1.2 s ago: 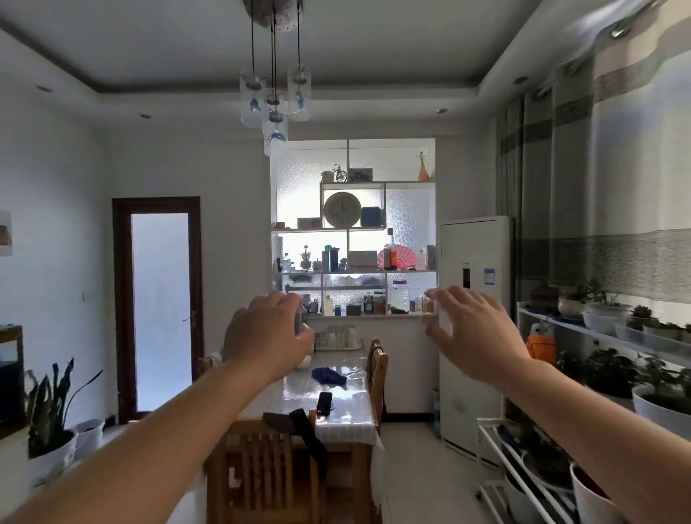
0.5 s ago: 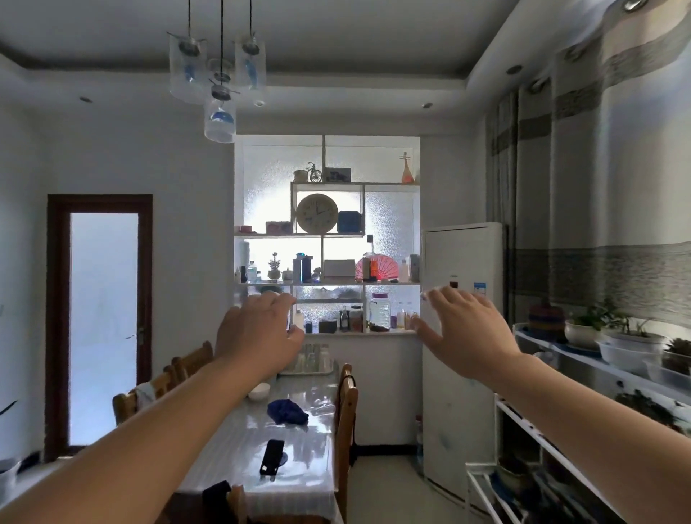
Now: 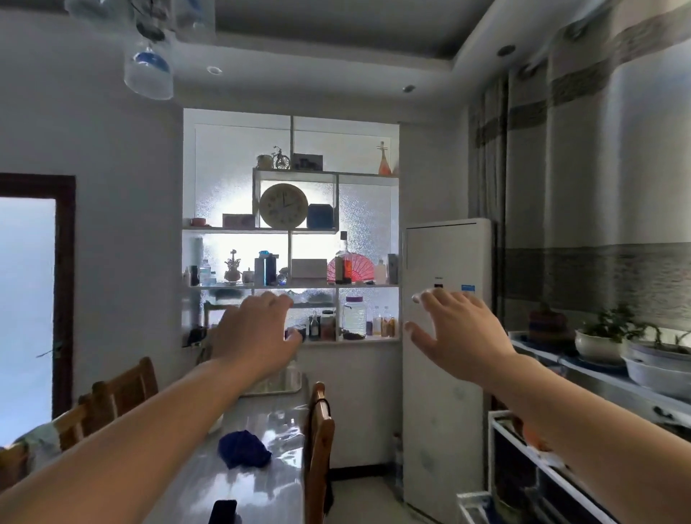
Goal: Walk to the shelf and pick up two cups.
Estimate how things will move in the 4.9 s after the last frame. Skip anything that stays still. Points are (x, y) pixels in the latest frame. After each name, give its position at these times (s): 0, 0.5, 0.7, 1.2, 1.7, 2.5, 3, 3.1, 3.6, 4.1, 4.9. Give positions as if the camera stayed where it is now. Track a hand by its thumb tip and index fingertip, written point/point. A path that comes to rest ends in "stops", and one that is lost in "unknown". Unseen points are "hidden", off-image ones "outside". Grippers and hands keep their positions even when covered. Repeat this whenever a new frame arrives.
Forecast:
left hand: (297, 322)/(291, 297) (325, 315)/(320, 300) (340, 307)/(334, 293) (360, 297)/(352, 288) (353, 292)/(347, 286) (329, 283)/(323, 278) (308, 284)/(302, 279) (302, 285)/(296, 280) (275, 282)/(268, 277) (264, 281)/(258, 277) (258, 275)/(252, 271)
right hand: (404, 320)/(412, 293) (394, 311)/(399, 293) (401, 301)/(405, 285) (410, 292)/(413, 280) (389, 287)/(390, 279) (360, 279)/(359, 274) (335, 282)/(333, 277) (329, 282)/(327, 278) (299, 280)/(296, 277) (285, 278)/(282, 275) (274, 274)/(275, 268)

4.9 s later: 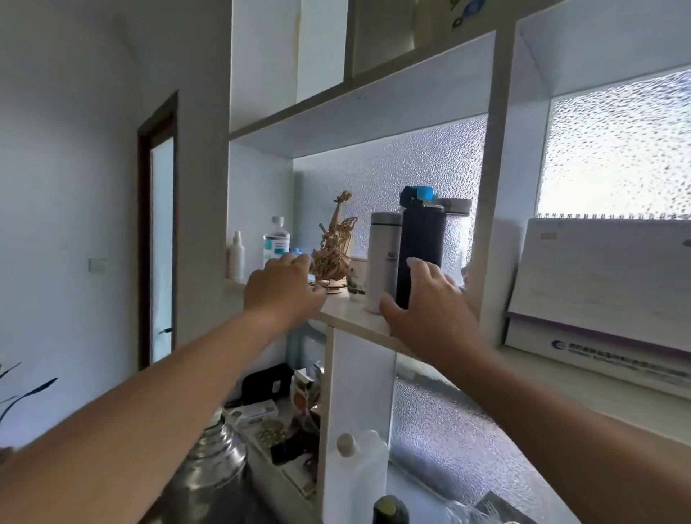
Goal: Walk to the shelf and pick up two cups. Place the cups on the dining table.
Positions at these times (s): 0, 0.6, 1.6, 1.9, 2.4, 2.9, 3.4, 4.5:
white thermos cup: (383, 263) (383, 263) (383, 261) (382, 261) (348, 239) (245, 234) outside outside
black sleeved cup with strap: (421, 259) (421, 259) (418, 262) (415, 263) (407, 245) (337, 236) (148, 379) outside
left hand: (320, 282)/(309, 261) (366, 261)/(350, 253) (396, 265)/(367, 252) (394, 264)/(368, 254) (365, 244)/(340, 238) (272, 244)/(234, 234) (17, 429)/outside outside
right hand: (380, 291)/(405, 258) (390, 261)/(447, 244) (390, 262)/(440, 271) (387, 261)/(430, 281) (384, 254)/(425, 250) (316, 248)/(351, 233) (105, 404)/(167, 369) outside

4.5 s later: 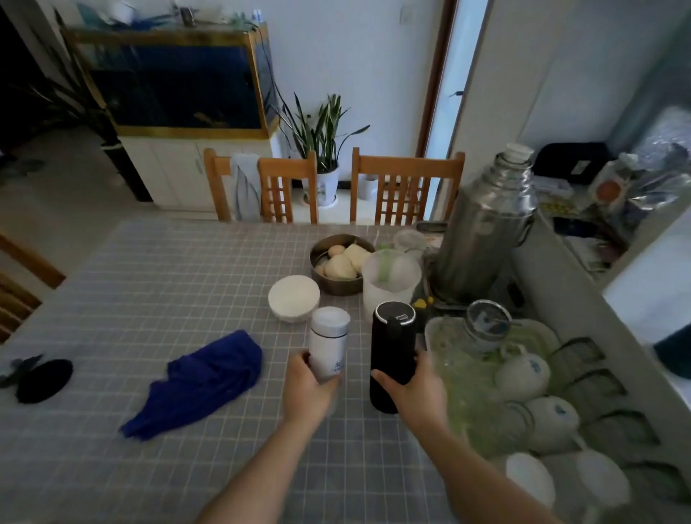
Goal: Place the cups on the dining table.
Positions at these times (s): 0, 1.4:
white thermos cup: (327, 351) (327, 380)
black sleeved cup with strap: (392, 357) (394, 376)
left hand: (343, 373)/(315, 353) (348, 402)/(314, 371)
right hand: (374, 373)/(402, 352) (378, 402)/(405, 367)

